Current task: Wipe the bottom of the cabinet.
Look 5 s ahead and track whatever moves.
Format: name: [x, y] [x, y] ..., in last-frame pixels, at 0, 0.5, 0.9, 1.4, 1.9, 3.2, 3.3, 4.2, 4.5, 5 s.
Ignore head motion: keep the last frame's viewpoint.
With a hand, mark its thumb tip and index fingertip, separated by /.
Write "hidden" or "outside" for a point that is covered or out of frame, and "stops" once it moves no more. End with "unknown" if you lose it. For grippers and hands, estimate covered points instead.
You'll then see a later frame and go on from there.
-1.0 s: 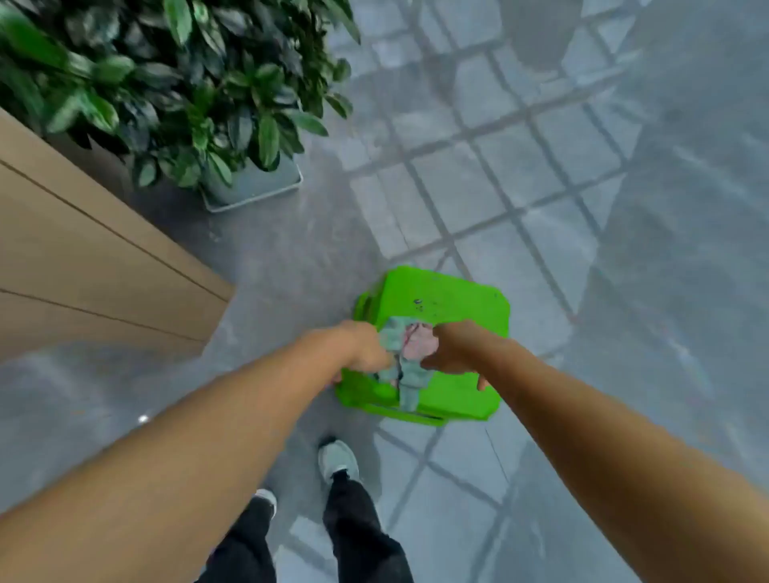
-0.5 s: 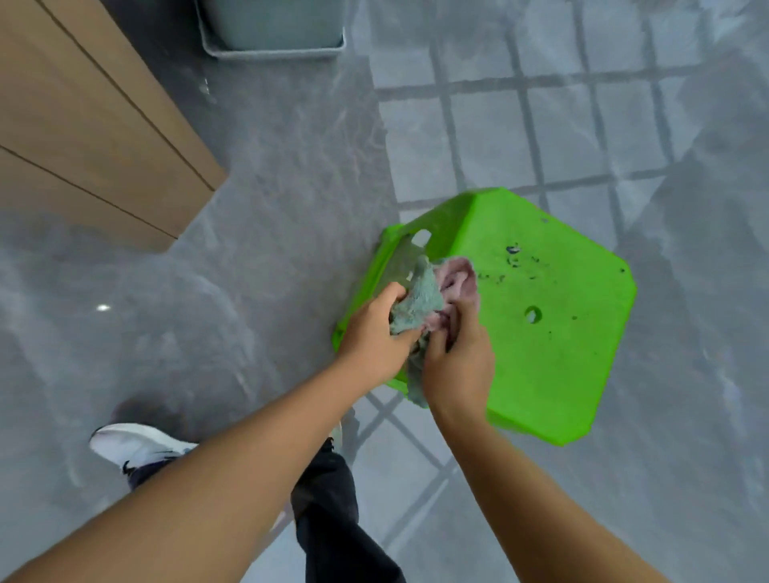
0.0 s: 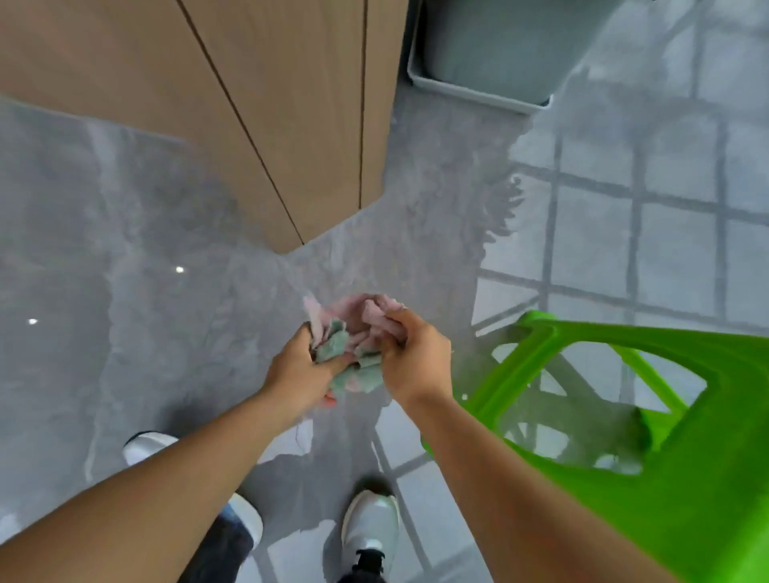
pink and green rag: [354, 337] [335, 261] [333, 249] [388, 205] [310, 266] [350, 239] [371, 227] [248, 289] [195, 227] [180, 210]
left hand: [358, 351]/[344, 334] [324, 264]/[314, 255] [258, 300]/[210, 282] [259, 299]/[202, 275] [262, 299]/[204, 272] [262, 299]/[203, 271] [262, 300]/[208, 271] [211, 289]/[182, 279] [161, 278]/[118, 280] [160, 281]/[121, 285]
right hand: [389, 336]/[378, 305] [363, 242]/[369, 230] [296, 269]/[339, 231] [343, 224]/[400, 185] [293, 301]/[297, 257] [325, 243]/[376, 205] [347, 228]/[398, 192] [247, 323]/[234, 279] [189, 251]/[177, 213] [185, 245]/[176, 207]

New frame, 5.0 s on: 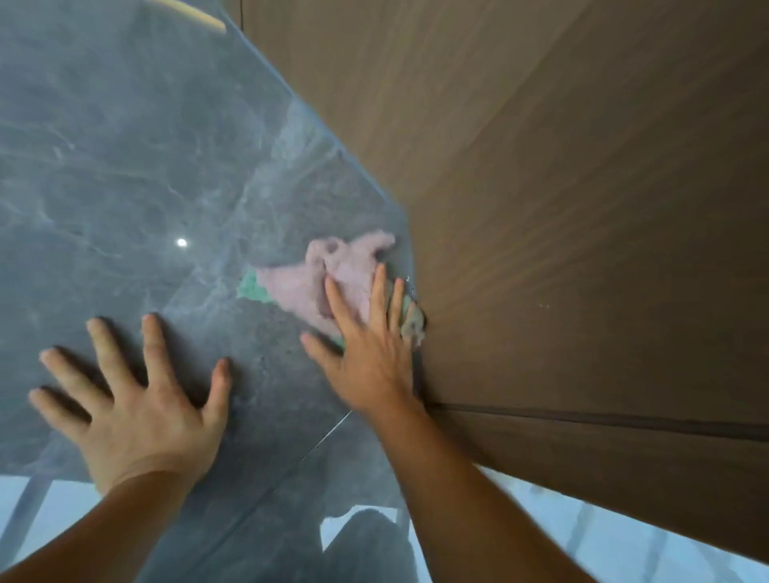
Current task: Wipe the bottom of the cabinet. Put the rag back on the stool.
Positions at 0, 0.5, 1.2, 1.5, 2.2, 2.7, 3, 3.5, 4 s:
pink and green rag: [336, 285] [339, 241] [373, 225] [375, 311] [408, 497] [568, 512] [561, 513] hidden hidden
left hand: [226, 369]/[157, 328] [227, 365]/[154, 325] [225, 362]/[148, 322] [228, 362]/[151, 320] [259, 422]/[190, 369] [346, 450]/[275, 405] [521, 534]/[512, 516] unknown
right hand: [305, 337]/[333, 277] [304, 267]/[330, 227] [305, 238]/[321, 189] [297, 334]/[320, 271] outside/[338, 504] [531, 525]/[533, 465] [561, 512]/[566, 522] unknown

